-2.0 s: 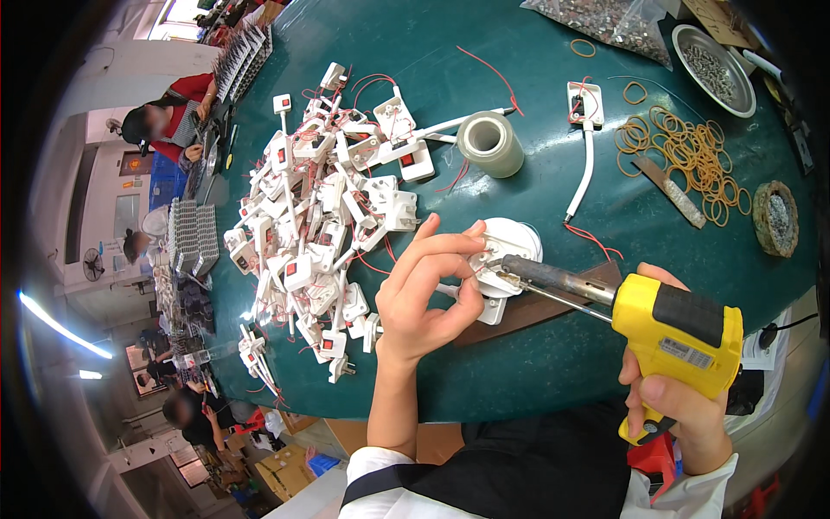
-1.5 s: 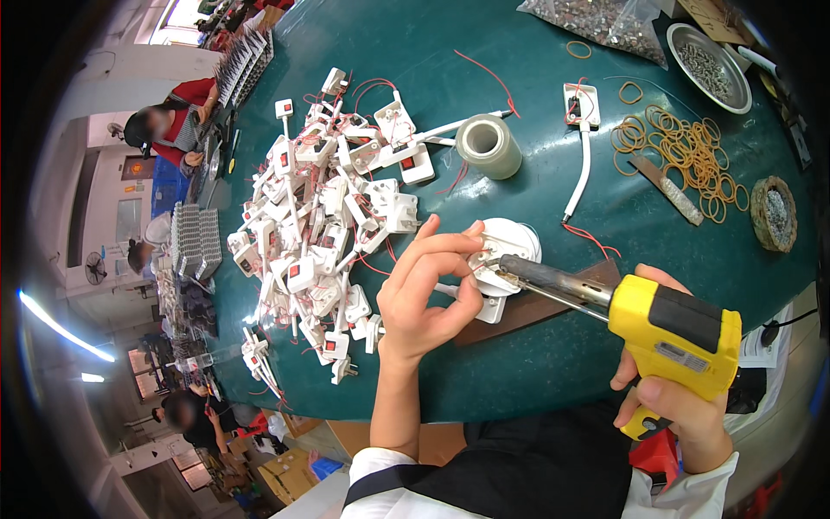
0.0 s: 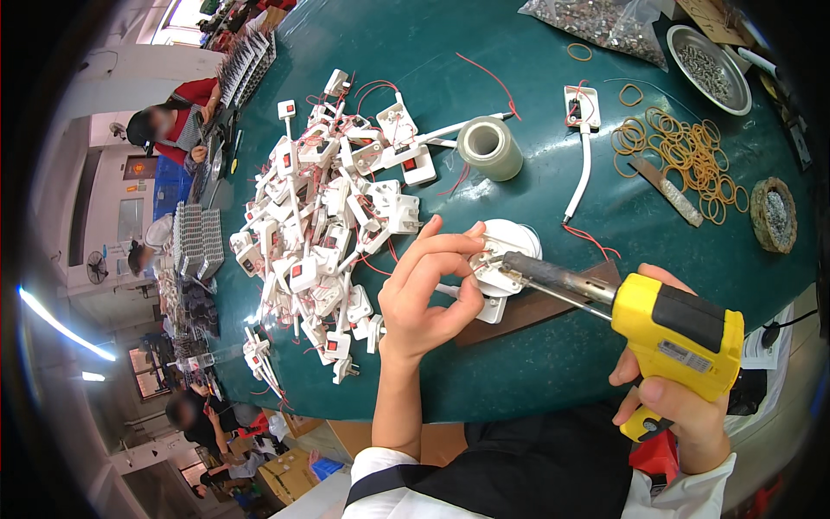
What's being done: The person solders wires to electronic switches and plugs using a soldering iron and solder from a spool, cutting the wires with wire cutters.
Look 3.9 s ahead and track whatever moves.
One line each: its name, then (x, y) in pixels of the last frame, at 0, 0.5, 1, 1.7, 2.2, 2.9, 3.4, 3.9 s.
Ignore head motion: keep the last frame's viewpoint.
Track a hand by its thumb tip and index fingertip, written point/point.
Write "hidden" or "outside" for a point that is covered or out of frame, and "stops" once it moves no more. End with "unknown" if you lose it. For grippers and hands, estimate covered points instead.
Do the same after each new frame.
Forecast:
yellow soldering gun: (661, 324) (659, 329) (651, 330) (729, 341) (759, 333) (755, 301) stops
right hand: (645, 383)/(644, 270) (641, 386)/(642, 274) (636, 384)/(637, 276) (704, 384)/(726, 279) (739, 351)/(782, 307) (752, 334)/(748, 282) (751, 334)/(747, 273) (750, 333)/(747, 271)

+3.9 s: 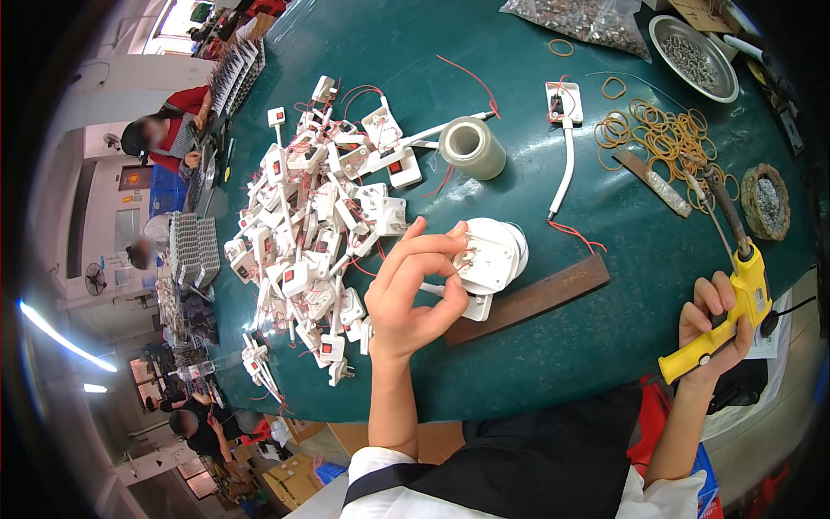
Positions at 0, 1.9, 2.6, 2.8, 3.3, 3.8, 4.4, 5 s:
white switch plug with red wires: (484, 275) (483, 276) (484, 273) (481, 276) (485, 284) (376, 254) (250, 357) (253, 364)
left hand: (451, 272)/(449, 271) (451, 270)/(453, 272) (451, 275)/(454, 274) (424, 286)/(428, 272) (424, 290)/(430, 280) (350, 288)/(340, 272) (258, 361)/(253, 357) (260, 290)/(253, 284)

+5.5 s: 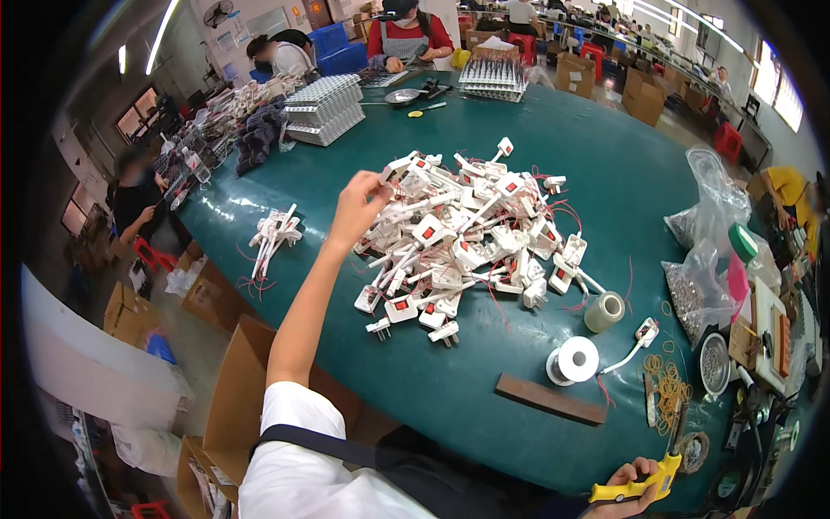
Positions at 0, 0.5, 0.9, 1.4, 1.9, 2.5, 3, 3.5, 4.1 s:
yellow soldering gun: (663, 474) (663, 475) (662, 476) (664, 476) (662, 476) (661, 477) (646, 476) (616, 446) (617, 394)
white switch plug with red wires: (398, 170) (459, 151) (556, 344) (509, 383) (555, 350) (573, 364) (565, 391) (560, 406) (563, 380)
left hand: (390, 190)/(388, 186) (440, 181)/(450, 179) (524, 348)/(539, 337) (499, 365)/(513, 361) (558, 333)/(560, 328) (573, 342)/(572, 331) (557, 383)/(563, 365) (535, 407)/(552, 372) (531, 387)/(546, 361)
right hand: (654, 482)/(657, 468) (652, 486)/(657, 470) (651, 489)/(655, 475) (652, 490)/(658, 475) (653, 490)/(655, 476) (652, 490)/(658, 472) (612, 479)/(666, 454) (584, 441)/(644, 425) (596, 399)/(643, 366)

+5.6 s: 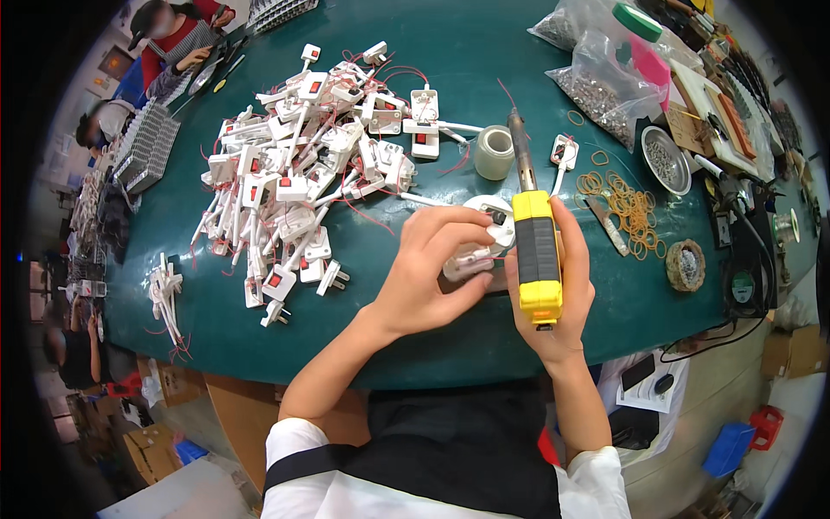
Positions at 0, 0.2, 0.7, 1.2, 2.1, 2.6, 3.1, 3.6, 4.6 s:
yellow soldering gun: (537, 247) (537, 239) (540, 235) (597, 239) (593, 350) (593, 348) (596, 345) (591, 348) (653, 316)
left hand: (479, 267)/(480, 249) (491, 267)/(488, 250) (489, 258)/(486, 249) (477, 240)/(470, 234) (481, 228)/(486, 228) stops
right hand: (511, 256)/(555, 202) (509, 250)/(557, 196) (510, 250)/(557, 193) (555, 258)/(580, 212) (559, 372)/(572, 318) (558, 370)/(572, 316) (563, 368)/(567, 329) (557, 370)/(574, 312) (647, 337)/(684, 295)

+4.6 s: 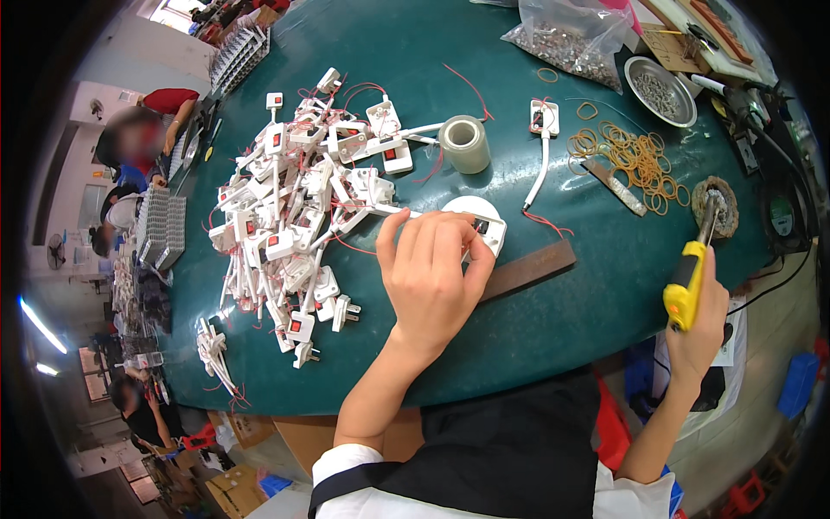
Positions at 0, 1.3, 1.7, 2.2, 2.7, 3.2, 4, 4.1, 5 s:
yellow soldering gun: (687, 279) (682, 248) (681, 248) (682, 250) (681, 250) (550, 289) (542, 277) (539, 275) (647, 270)
white switch plug with red wires: hidden (203, 280) (206, 348) stops
white switch plug with red wires: hidden hidden hidden (271, 207) (362, 243) (491, 306) (454, 276) (455, 269) (489, 236)
right hand: (686, 303)/(717, 248) (679, 272)/(673, 245) (674, 272)/(669, 247) (674, 273)/(669, 239) (677, 281)/(666, 242) (502, 329)/(560, 230) (499, 307)/(545, 220) (495, 309)/(543, 221) (593, 287)/(662, 212)

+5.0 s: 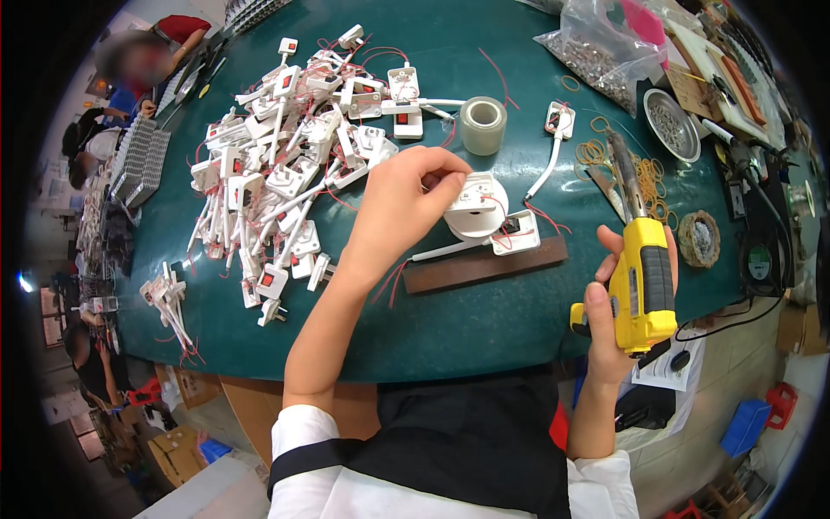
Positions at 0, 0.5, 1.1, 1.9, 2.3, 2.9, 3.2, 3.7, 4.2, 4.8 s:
yellow soldering gun: (642, 275) (598, 250) (551, 254) (593, 178) (589, 197) (591, 206) (651, 232) (643, 258) (632, 255) (625, 258)
white switch plug with red wires: (492, 217) (493, 218) (479, 230) (464, 207) (468, 205) (465, 210) (466, 209) stops
left hand: (459, 179)/(461, 170) (458, 190)/(455, 173) (504, 287)/(498, 259) (440, 221)/(441, 216) (462, 219)/(458, 210) stops
right hand: (590, 282)/(663, 227) (553, 266)/(617, 202) (511, 271)/(574, 201) (569, 199)/(556, 157) (559, 226)/(541, 173) (568, 236)/(569, 157) (645, 253)/(625, 185) (640, 280)/(628, 208) (630, 281)/(623, 205) (623, 286)/(619, 201)

